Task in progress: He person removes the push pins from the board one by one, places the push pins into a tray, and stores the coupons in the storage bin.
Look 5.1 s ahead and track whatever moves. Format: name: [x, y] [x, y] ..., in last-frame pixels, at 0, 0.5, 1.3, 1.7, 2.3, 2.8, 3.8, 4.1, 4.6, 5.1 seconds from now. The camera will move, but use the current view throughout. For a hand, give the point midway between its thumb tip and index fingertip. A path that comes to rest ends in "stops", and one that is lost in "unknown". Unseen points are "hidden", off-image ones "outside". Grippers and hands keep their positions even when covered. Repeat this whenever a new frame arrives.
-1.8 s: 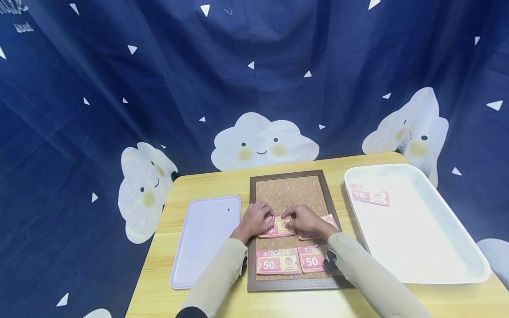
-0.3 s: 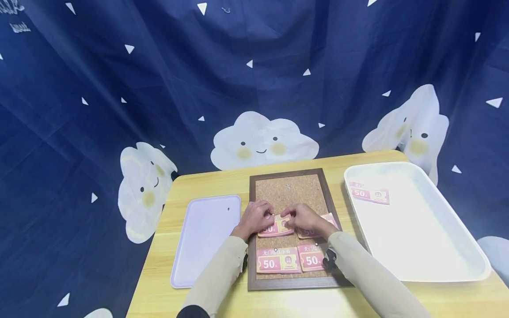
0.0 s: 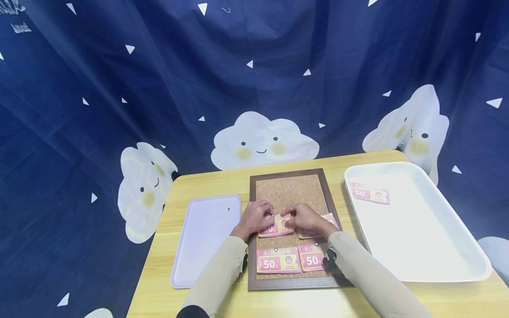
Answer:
pink 50 coupon: [276, 226] [278, 224] [282, 218] [285, 213] [290, 205] [293, 201] [303, 190] [308, 188] [314, 186] [322, 185]
small push pin: [274, 215] [273, 214] [270, 211] [268, 210] [263, 209] [261, 209] [253, 209] [251, 209] [247, 210] [242, 211]
left hand: [272, 217] [271, 216] [269, 212] [266, 212] [261, 211] [259, 210] [252, 210] [250, 211] [247, 211] [243, 211]
right hand: [282, 221] [282, 218] [287, 212] [290, 207] [295, 198] [300, 192] [313, 183] [318, 181] [324, 180] [333, 179]

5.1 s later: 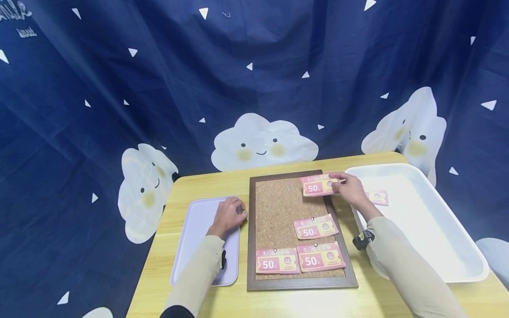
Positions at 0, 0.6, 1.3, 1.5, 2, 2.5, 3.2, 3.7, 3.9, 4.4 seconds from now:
pink 50 coupon: [321, 185] [331, 184] [345, 183] [350, 184] [361, 189] [365, 193] [369, 199] stops
left hand: [242, 212] [238, 213] [234, 214] [233, 215] [231, 216] [230, 217] [231, 217] [231, 218] [231, 217] [233, 207]
right hand: [331, 180] [343, 178] [359, 178] [365, 180] [376, 187] unknown

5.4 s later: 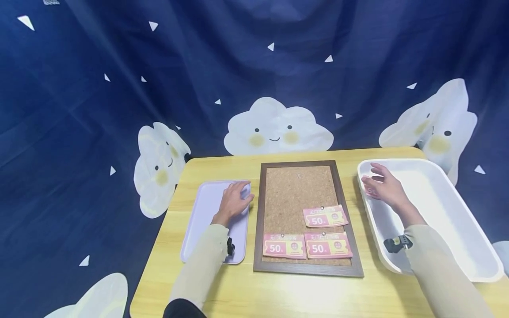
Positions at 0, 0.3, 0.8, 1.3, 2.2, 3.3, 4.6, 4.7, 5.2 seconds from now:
left hand: [249, 188] [249, 191] [247, 193] [254, 193] [266, 193] [285, 200] [314, 208] [315, 208] [319, 209]
right hand: [369, 170] [363, 170] [359, 173] [350, 177] [340, 185] [332, 202] [332, 214] stops

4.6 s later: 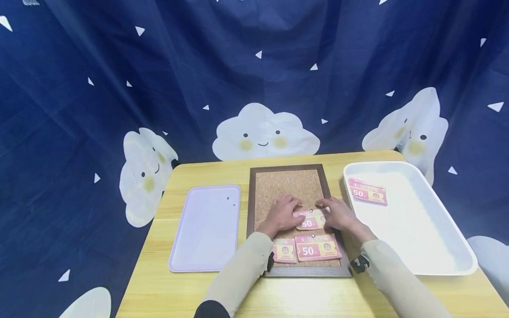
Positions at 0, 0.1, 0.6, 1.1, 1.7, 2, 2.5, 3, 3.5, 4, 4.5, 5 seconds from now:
pink 50 coupon: [313, 219] [313, 219] [313, 219] [313, 219] [313, 219] [313, 219] [316, 219] [316, 219] [315, 218] [315, 213] [318, 204] [323, 198]
small push pin: [311, 210] [311, 210] [311, 210] [311, 210] [311, 210] [311, 209] [311, 209] [310, 209] [306, 208] [301, 204] [292, 199] [284, 198]
left hand: [303, 211] [304, 211] [308, 211] [310, 211] [311, 211] [310, 211] [310, 210] [310, 208] [306, 209] [301, 206] [292, 200] [284, 199]
right hand: [321, 216] [321, 216] [320, 216] [320, 218] [321, 216] [321, 215] [320, 215] [320, 215] [320, 215] [321, 208] [324, 199] [331, 191]

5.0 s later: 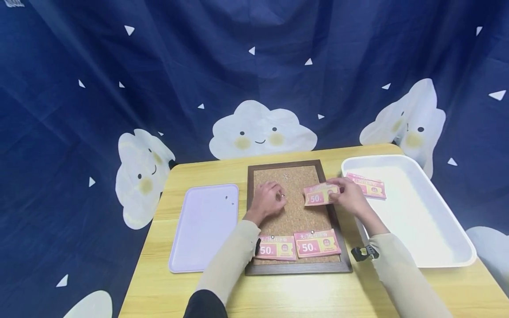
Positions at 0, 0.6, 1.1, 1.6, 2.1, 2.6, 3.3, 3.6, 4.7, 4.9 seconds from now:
pink 50 coupon: [321, 194] [328, 187] [337, 184] [349, 182] [359, 178] [363, 179] [367, 181] [366, 183] stops
small push pin: [282, 196] [266, 196] [253, 197] [244, 198] [234, 201] hidden hidden hidden hidden hidden
left hand: [282, 197] [264, 196] [252, 197] [244, 198] [234, 201] [230, 204] [229, 204] [229, 204] [230, 200] [232, 198]
right hand: [329, 188] [339, 181] [350, 179] [364, 179] [374, 176] [379, 179] [384, 181] [382, 183] [379, 188] [376, 186]

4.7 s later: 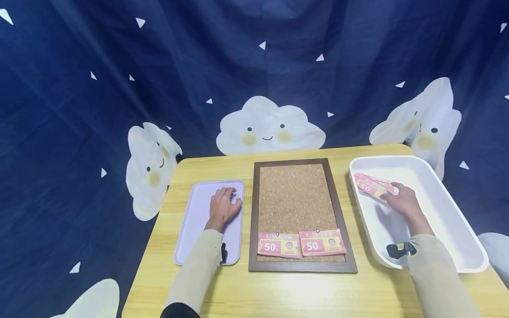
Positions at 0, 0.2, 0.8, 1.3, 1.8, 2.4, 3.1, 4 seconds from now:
left hand: [236, 196] [238, 194] [241, 192] [243, 192] [246, 194] [249, 198] [253, 205] [257, 211]
right hand: [388, 189] [385, 187] [379, 183] [376, 179] [367, 178] [354, 179] [338, 190] [321, 205]

